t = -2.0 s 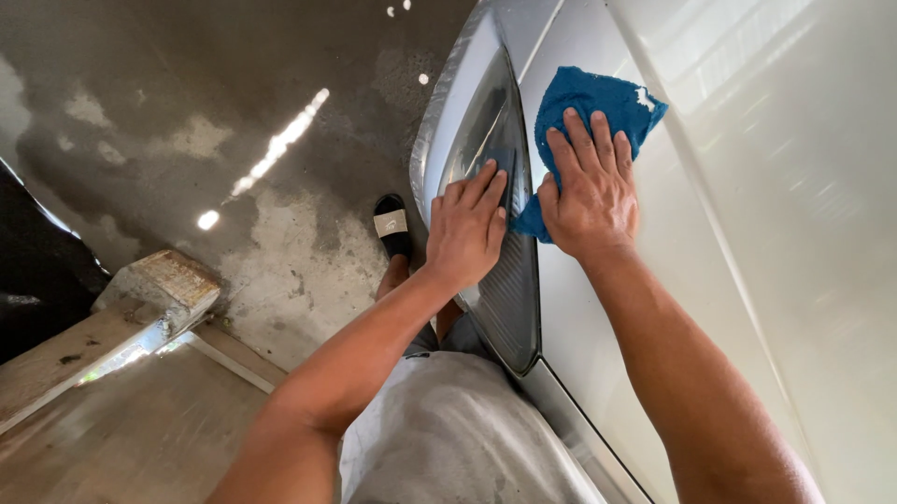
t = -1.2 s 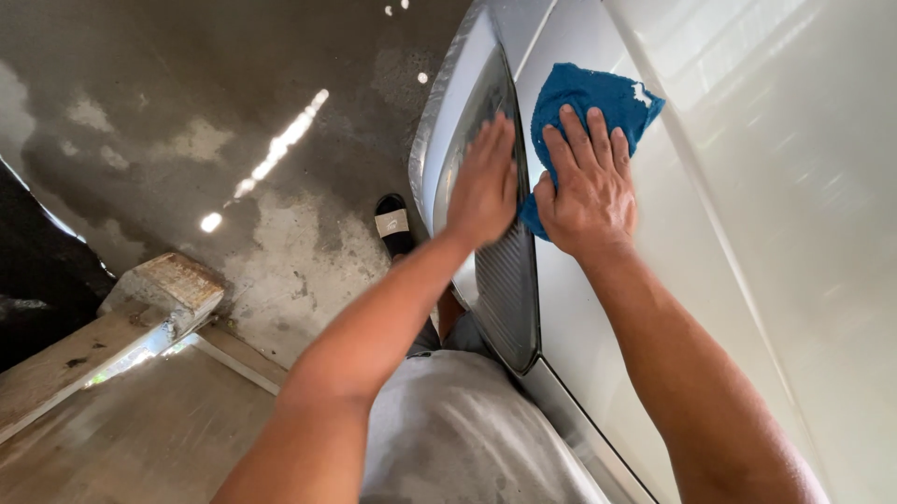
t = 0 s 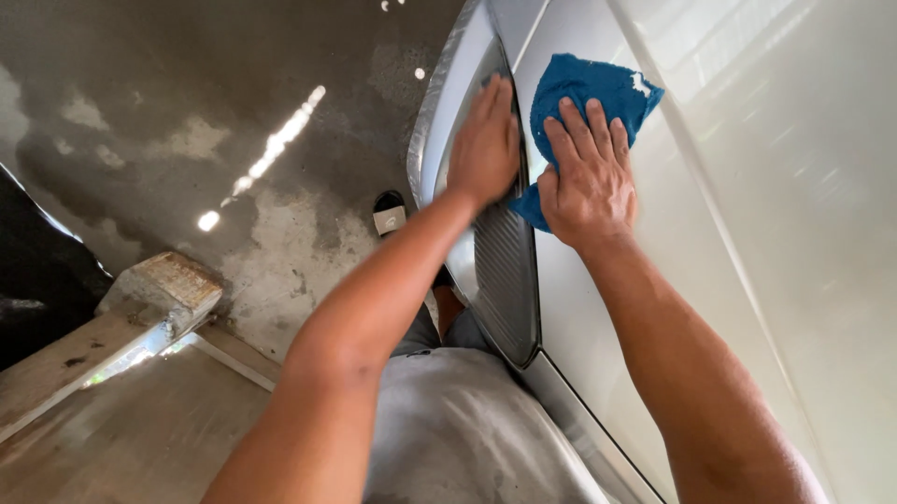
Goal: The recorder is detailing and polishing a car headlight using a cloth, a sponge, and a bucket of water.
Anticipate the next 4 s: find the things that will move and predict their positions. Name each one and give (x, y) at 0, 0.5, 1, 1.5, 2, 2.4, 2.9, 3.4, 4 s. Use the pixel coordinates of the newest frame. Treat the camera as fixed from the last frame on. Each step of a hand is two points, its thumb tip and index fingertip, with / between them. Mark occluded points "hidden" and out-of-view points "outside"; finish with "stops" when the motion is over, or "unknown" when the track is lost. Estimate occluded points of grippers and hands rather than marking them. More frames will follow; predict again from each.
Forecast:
blue cloth: (586, 115) (587, 118) (586, 116) (586, 113) (580, 117) (478, 149) (574, 219) (612, 186) (607, 191)
small dark sanding pad: (495, 84) (492, 96) (489, 108) (479, 224) (456, 235) (458, 269) (484, 249) (503, 294) (502, 293)
left hand: (512, 118)/(503, 79) (506, 136)/(501, 94) (506, 150)/(501, 107) (497, 274)/(491, 232) (468, 263)/(453, 230) (479, 288)/(453, 263) (519, 295)/(496, 245) (537, 353)/(517, 296) (519, 351)/(513, 298)
right hand: (551, 173)/(549, 123) (559, 170)/(552, 125) (559, 170)/(553, 125) (556, 169)/(552, 122) (549, 170)/(560, 109) (452, 199)/(451, 161) (567, 250)/(555, 222) (604, 222)/(597, 179) (563, 223)/(597, 176)

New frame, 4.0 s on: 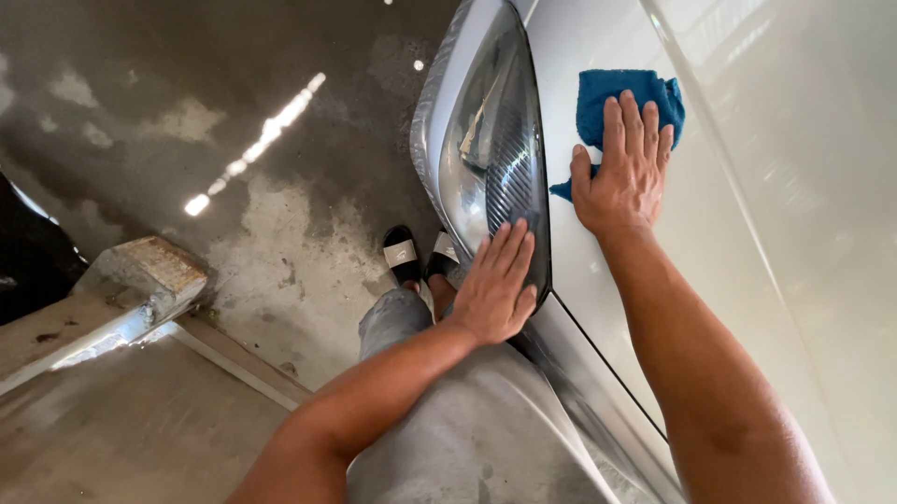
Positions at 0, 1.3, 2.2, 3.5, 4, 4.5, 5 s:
small dark sanding pad: (516, 230) (516, 189) (511, 83) (529, 189) (515, 105) (515, 68) (521, 67)
left hand: (533, 288)/(528, 234) (550, 243)/(528, 190) (547, 134)/(523, 83) (555, 250)/(542, 192) (545, 162)/(525, 108) (545, 114)/(524, 66) (553, 121)/(534, 71)
right hand: (579, 151)/(612, 104) (578, 153)/(594, 114) stops

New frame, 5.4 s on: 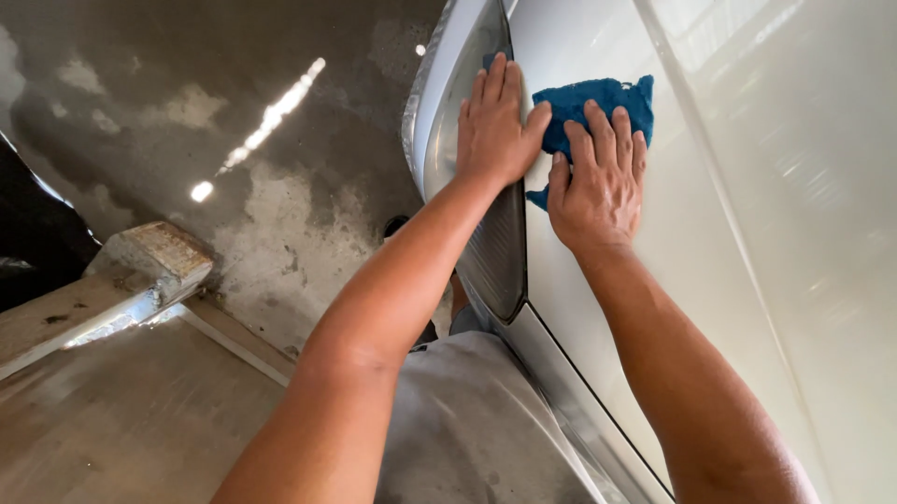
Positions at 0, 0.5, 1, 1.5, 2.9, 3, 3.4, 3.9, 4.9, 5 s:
small dark sanding pad: (493, 64) (492, 89) (493, 106) (492, 98) (452, 152) (464, 198) (440, 124) (439, 142) (443, 160) (442, 132)
left hand: (543, 112)/(509, 65) (555, 135)/(506, 86) (535, 169)/(508, 109) (533, 147)/(505, 96) (496, 189)/(459, 151) (510, 259)/(475, 206) (463, 132)/(443, 120) (455, 149)/(438, 139) (476, 191)/(447, 157) (467, 143)/(444, 128)

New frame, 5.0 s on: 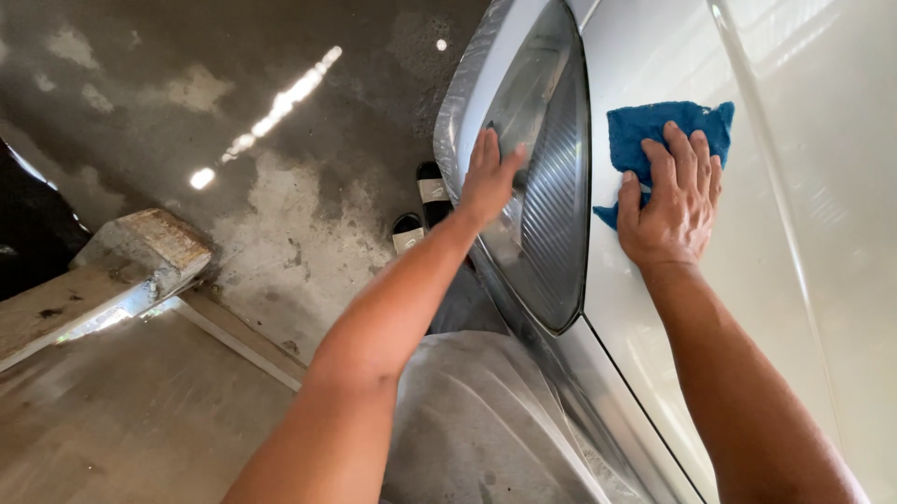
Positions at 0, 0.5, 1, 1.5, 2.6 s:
small dark sanding pad: (491, 134) (517, 110) (538, 102) (554, 101) (556, 69)
left hand: (520, 148)/(488, 130) (564, 154)/(519, 106) (580, 163)/(547, 105) (596, 163)/(563, 106) (610, 136)/(566, 71)

